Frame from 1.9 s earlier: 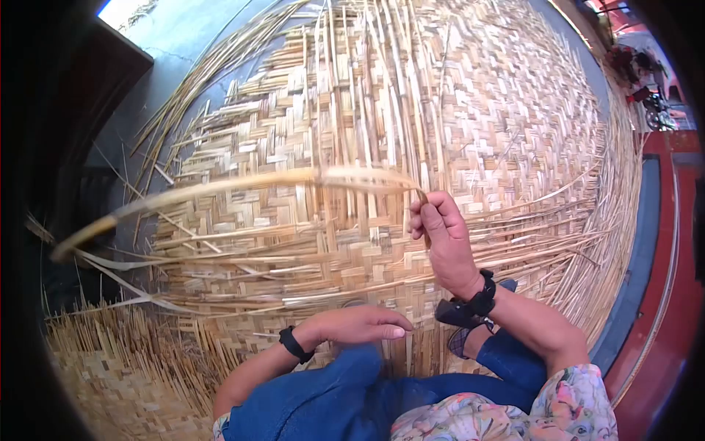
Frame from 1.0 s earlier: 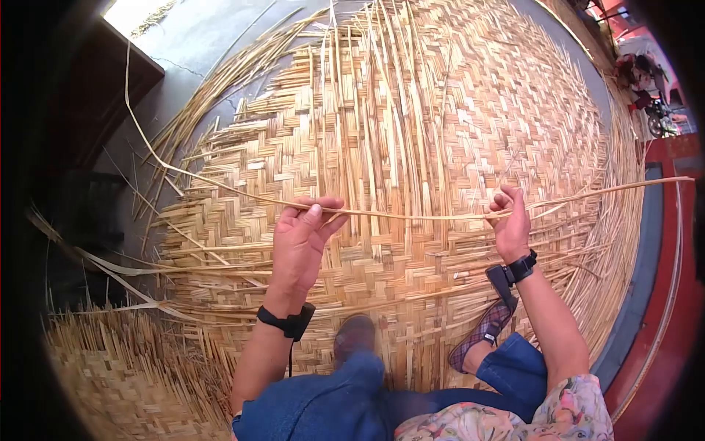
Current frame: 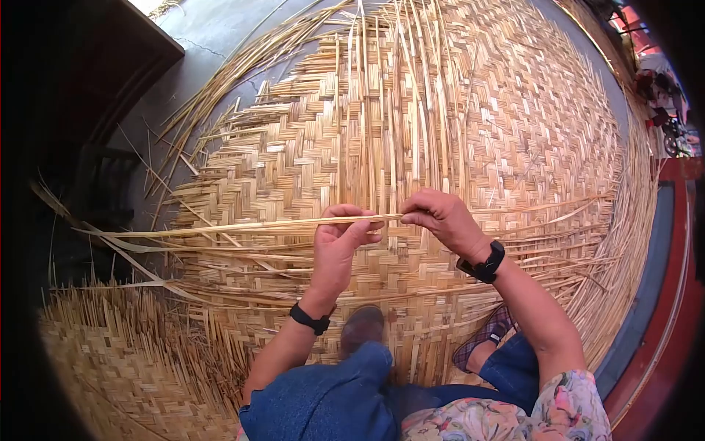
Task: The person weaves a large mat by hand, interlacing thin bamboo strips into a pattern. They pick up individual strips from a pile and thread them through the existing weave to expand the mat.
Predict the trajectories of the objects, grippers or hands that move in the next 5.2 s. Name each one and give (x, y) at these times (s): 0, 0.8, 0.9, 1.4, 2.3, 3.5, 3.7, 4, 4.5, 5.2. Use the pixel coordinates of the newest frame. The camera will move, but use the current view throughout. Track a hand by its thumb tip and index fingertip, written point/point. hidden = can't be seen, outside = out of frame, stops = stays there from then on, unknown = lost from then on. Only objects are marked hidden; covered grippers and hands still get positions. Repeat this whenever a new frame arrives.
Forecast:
long thin bamboo strip: (369, 218) (371, 223) (373, 225) (392, 227) (400, 149) (405, 148) (390, 157) (390, 219) (396, 224) (388, 219)
left hand: (363, 220)/(359, 211) (352, 222)/(352, 219) (355, 226)/(357, 222) (376, 188)/(380, 177) (411, 187)/(407, 182) (385, 149)/(387, 138) (375, 150)/(376, 144) (379, 214)/(381, 205) (360, 218)/(368, 216) (362, 225)/(362, 221)
right hand: (405, 219)/(410, 215) (398, 225)/(404, 220) (401, 226)/(408, 219) (447, 272)/(441, 265) (467, 161)/(468, 161) (461, 171)/(459, 166) (464, 176)/(462, 172) (480, 212)/(486, 209) (478, 221)/(485, 222) (477, 220)/(484, 217)

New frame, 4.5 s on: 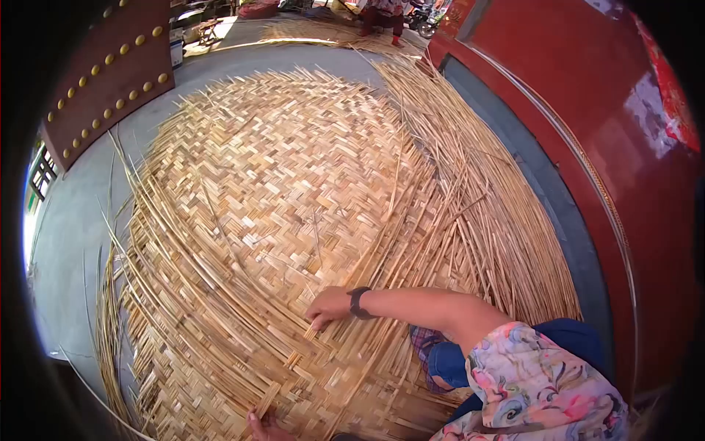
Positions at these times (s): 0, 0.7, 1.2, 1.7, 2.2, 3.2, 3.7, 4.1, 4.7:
long thin bamboo strip: (271, 395) (267, 393) (260, 406) (238, 392) (241, 372) (249, 429) (244, 428) stops
left hand: (250, 414)/(256, 404) (261, 410)/(259, 406) (234, 431)/(230, 425) (226, 392)/(228, 386) (246, 396)/(242, 390) (257, 438)/(258, 436) (227, 427)/(220, 422) (242, 413)/(241, 411) (250, 419)/(238, 419)
right hand: (315, 327)/(323, 318) (311, 330)/(316, 319) (307, 330)/(305, 322) (266, 401)/(273, 393) (264, 394)/(274, 386) (293, 393)/(272, 379) (278, 394)/(266, 383) (301, 388)/(297, 385) (332, 407)/(330, 400)

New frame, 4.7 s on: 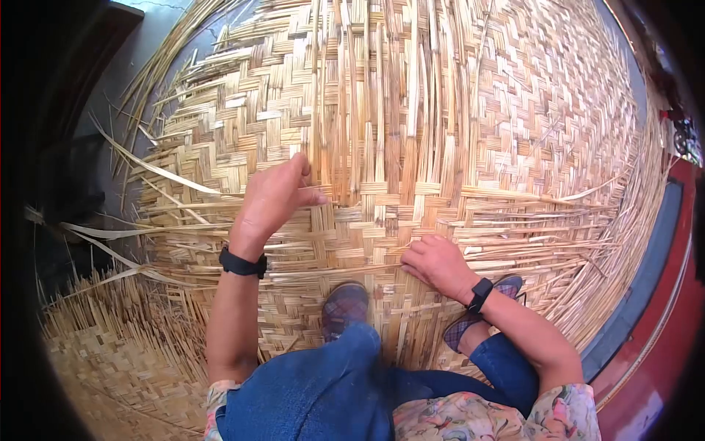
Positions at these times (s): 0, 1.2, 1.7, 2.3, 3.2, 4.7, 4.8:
flat pale bamboo strip: (413, 255) (378, 212) (417, 135) (425, 118) (327, 177) (403, 179) (405, 179)
left hand: (313, 191)/(298, 178) (314, 211)/(314, 198) (351, 150)/(352, 148) (365, 157)/(365, 136) (260, 189)/(260, 183) (298, 165)/(302, 146) (283, 173)/(285, 161)
right hand: (404, 268)/(412, 260) (423, 226)/(430, 216) (421, 144)/(420, 145) (429, 132)/(417, 136) (350, 184)/(361, 168) (344, 186)/(333, 166) (346, 184)/(335, 158)

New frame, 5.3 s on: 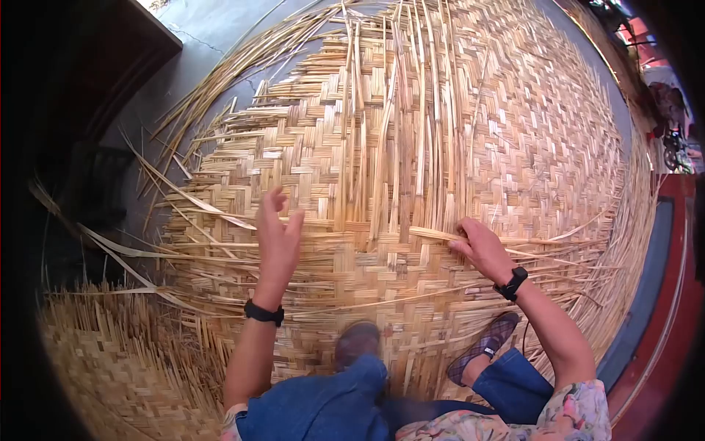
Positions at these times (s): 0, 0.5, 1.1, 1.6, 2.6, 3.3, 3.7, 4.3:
flat pale bamboo strip: (424, 232) (432, 228) (429, 231) (429, 236) (531, 195) (393, 185) (387, 175) (398, 165)
left hand: (296, 209)/(278, 192) (370, 203)/(367, 190) (328, 224)/(320, 222) (323, 222)/(320, 221) (447, 225)/(439, 218) (412, 194)/(426, 213) (418, 199)/(420, 212) (419, 197)/(418, 205)
right hand: (456, 240)/(463, 231) (453, 231)/(460, 228) (450, 232)/(455, 234) (442, 235)/(448, 235) (581, 181)/(578, 169) (444, 176)/(451, 179) (440, 226)/(439, 211) (432, 214)/(436, 210)

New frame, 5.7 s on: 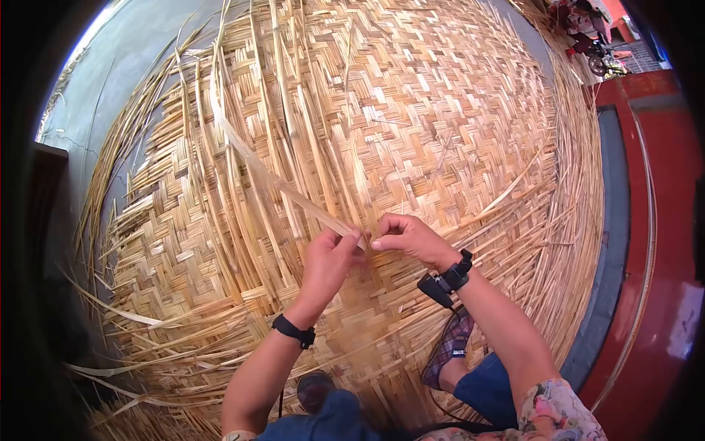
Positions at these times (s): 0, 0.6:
flat pale bamboo strip: (303, 202) (419, 248)
left hand: (361, 228)/(365, 235) (383, 306)/(377, 265)
right hand: (373, 241)/(378, 239) (440, 223)/(435, 203)

